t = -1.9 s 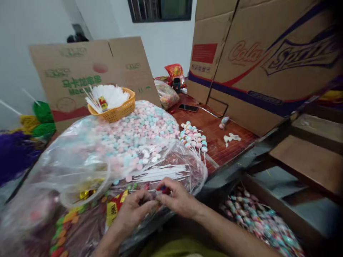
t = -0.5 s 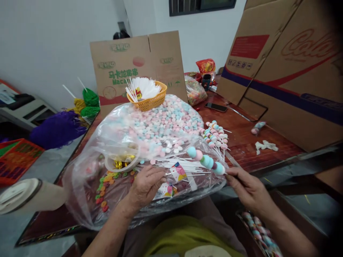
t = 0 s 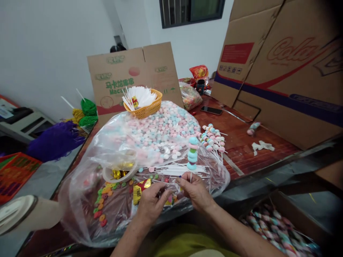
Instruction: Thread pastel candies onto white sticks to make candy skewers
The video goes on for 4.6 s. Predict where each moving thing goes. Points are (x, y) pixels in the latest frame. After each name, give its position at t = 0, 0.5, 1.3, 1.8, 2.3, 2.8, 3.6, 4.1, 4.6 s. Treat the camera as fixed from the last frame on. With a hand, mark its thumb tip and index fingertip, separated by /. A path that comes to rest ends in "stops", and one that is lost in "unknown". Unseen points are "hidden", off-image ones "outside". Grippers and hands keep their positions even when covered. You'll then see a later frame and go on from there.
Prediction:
mostly blue candy skewer: (192, 153) (192, 166) (199, 179) (201, 182) (194, 187) (179, 193) (158, 202) (161, 203) (148, 210)
clear printed candy wrapper: (173, 187) (172, 179) (172, 181) (177, 187) (183, 190) (176, 193) (166, 196) (166, 198) (160, 201)
left hand: (169, 192)/(169, 191) (159, 188)/(163, 185) (161, 186)/(163, 185) (164, 190)/(166, 198) (179, 203)/(180, 191) (192, 221)/(185, 182) (160, 203)/(153, 199) (175, 208)/(169, 199) (166, 209)/(166, 193)
right hand: (178, 178)/(184, 185) (211, 180)/(205, 180) (231, 187)/(223, 182) (235, 179)/(224, 178) (224, 184)/(216, 185) (192, 202)/(194, 206) (189, 194)/(195, 200) (175, 196)/(178, 199) (170, 187)/(175, 194)

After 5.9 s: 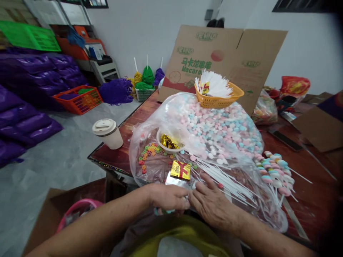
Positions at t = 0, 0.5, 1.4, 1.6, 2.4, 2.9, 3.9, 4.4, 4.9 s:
mostly blue candy skewer: (164, 211) (146, 177) (173, 187) (181, 196) (188, 191) (193, 210) (212, 177) (232, 187) hidden
clear printed candy wrapper: (165, 211) (149, 175) (174, 183) (181, 195) (188, 190) (194, 208) (211, 178) (232, 188) hidden
gold twist tie: hidden hidden (176, 167) (187, 174) (195, 173) (207, 193) hidden hidden hidden
left hand: (190, 207)/(185, 212) (154, 174)/(157, 179) (180, 168)/(181, 169) (191, 178)/(191, 183) (194, 175)/(196, 180) (206, 195)/(203, 194) (195, 168)/(211, 178) (231, 205)/(214, 209) (200, 185)/(200, 182)
right hand: (194, 202)/(188, 202) (166, 145)/(169, 150) (185, 166)/(177, 159) (191, 176)/(187, 158) (196, 179)/(197, 185) (206, 199)/(195, 195) (205, 184)/(207, 194) (233, 199)/(224, 189) outside

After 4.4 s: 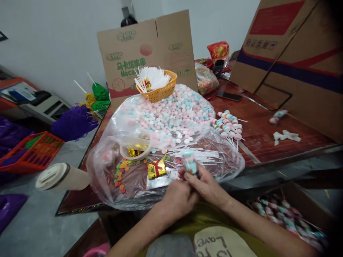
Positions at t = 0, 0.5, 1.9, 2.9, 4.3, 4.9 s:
pink, white, yellow and blue candy skewer: hidden hidden (229, 118) (208, 127) (217, 156) (215, 160)
clear printed candy wrapper: hidden (180, 175) (190, 148) (184, 160) (192, 163) (192, 159)
left hand: (192, 179)/(186, 189) (175, 173)/(175, 171) (183, 158)/(186, 157) (175, 168)/(178, 169) (178, 167)/(181, 164) (179, 164)/(180, 164)
right hand: (187, 174)/(184, 168) (257, 186)/(261, 184) (232, 116)/(235, 119) (207, 150)/(211, 155) (246, 164)/(232, 158) (248, 168)/(233, 160)

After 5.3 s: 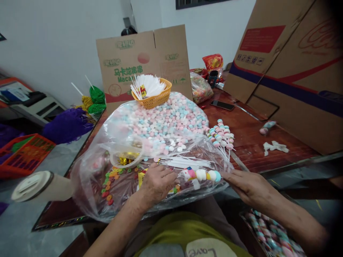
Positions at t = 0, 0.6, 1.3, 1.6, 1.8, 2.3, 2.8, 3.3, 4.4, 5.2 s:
pink, white, yellow and blue candy skewer: (202, 175) (195, 181) (189, 187) (190, 185) (189, 180) (186, 185) (187, 185) (189, 181) stops
clear printed candy wrapper: (186, 175) (184, 183) (181, 187) (186, 186) (178, 181) (176, 187) (183, 184) (182, 180) (179, 181) (179, 184)
left hand: (177, 179)/(176, 177) (190, 195)/(188, 184) (193, 209)/(191, 191) (195, 202)/(193, 166) (177, 196)/(176, 173) (180, 210)/(175, 199) (189, 194)/(185, 183) (182, 180)/(177, 179) (191, 195)/(178, 183) (176, 193)/(176, 178)
right hand: (230, 182)/(216, 178) (222, 178)/(212, 179) (212, 183)/(205, 183) (209, 184)/(202, 185) (211, 181)/(205, 182) (215, 181)/(206, 179) (210, 188)/(202, 189) (211, 186)/(210, 191) (215, 183)/(208, 185) (210, 183)/(206, 186)

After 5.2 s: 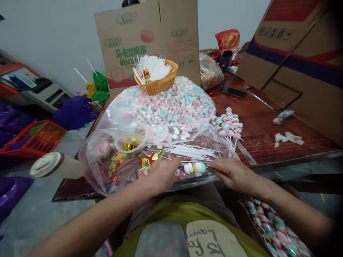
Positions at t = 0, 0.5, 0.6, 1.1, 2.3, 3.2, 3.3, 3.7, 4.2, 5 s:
pink, white, yellow and blue candy skewer: (190, 168) (189, 173) (189, 175) (188, 181) (189, 172) (186, 174) (185, 172) (186, 174) (187, 172) (185, 169)
clear printed candy wrapper: (181, 170) (178, 174) (179, 175) (184, 180) (179, 172) (180, 176) (179, 172) (175, 174) (179, 173) (180, 170)
left hand: (178, 178)/(178, 164) (186, 195)/(182, 185) (187, 193)/(185, 183) (194, 200)/(191, 185) (175, 174)/(171, 170) (179, 183)/(181, 167) (174, 177)/(176, 172) (180, 189)/(181, 180) (186, 185)/(184, 175) (176, 168)/(175, 166)
right hand: (212, 170)/(209, 173) (218, 171)/(209, 169) (216, 173)/(207, 171) (215, 183)/(207, 180) (219, 171)/(211, 171) (208, 175)/(205, 179) (209, 173)/(206, 177) (216, 176)/(205, 174) (215, 175)/(205, 175) (206, 173)/(205, 178)

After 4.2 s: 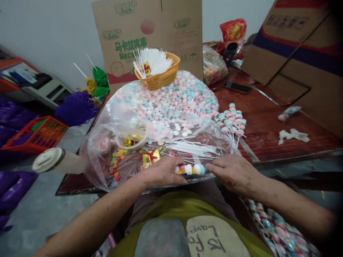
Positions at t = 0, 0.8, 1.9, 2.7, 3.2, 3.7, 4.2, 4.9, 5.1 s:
pink, white, yellow and blue candy skewer: (189, 169) (187, 166) (181, 162) (179, 165) (181, 159) (183, 167) (177, 166) (182, 165) (177, 161)
clear printed candy wrapper: (181, 170) (181, 167) (181, 163) (178, 166) (180, 161) (183, 167) (178, 167) (184, 164) (181, 159)
left hand: (187, 182)/(186, 172) (178, 164)/(177, 163) (172, 165)/(178, 160) (177, 168)/(178, 165) (182, 172)/(184, 153) (186, 176)/(189, 170) (182, 164)/(188, 161) (183, 161)/(185, 163) (180, 155)/(182, 157)
right hand: (217, 172)/(207, 173) (208, 170)/(207, 175) (202, 159)/(210, 167) (201, 165)/(202, 170) (197, 161)/(203, 169) (194, 167)/(196, 173) (194, 161)/(198, 167) (191, 162)/(188, 167) (190, 157)/(189, 161)

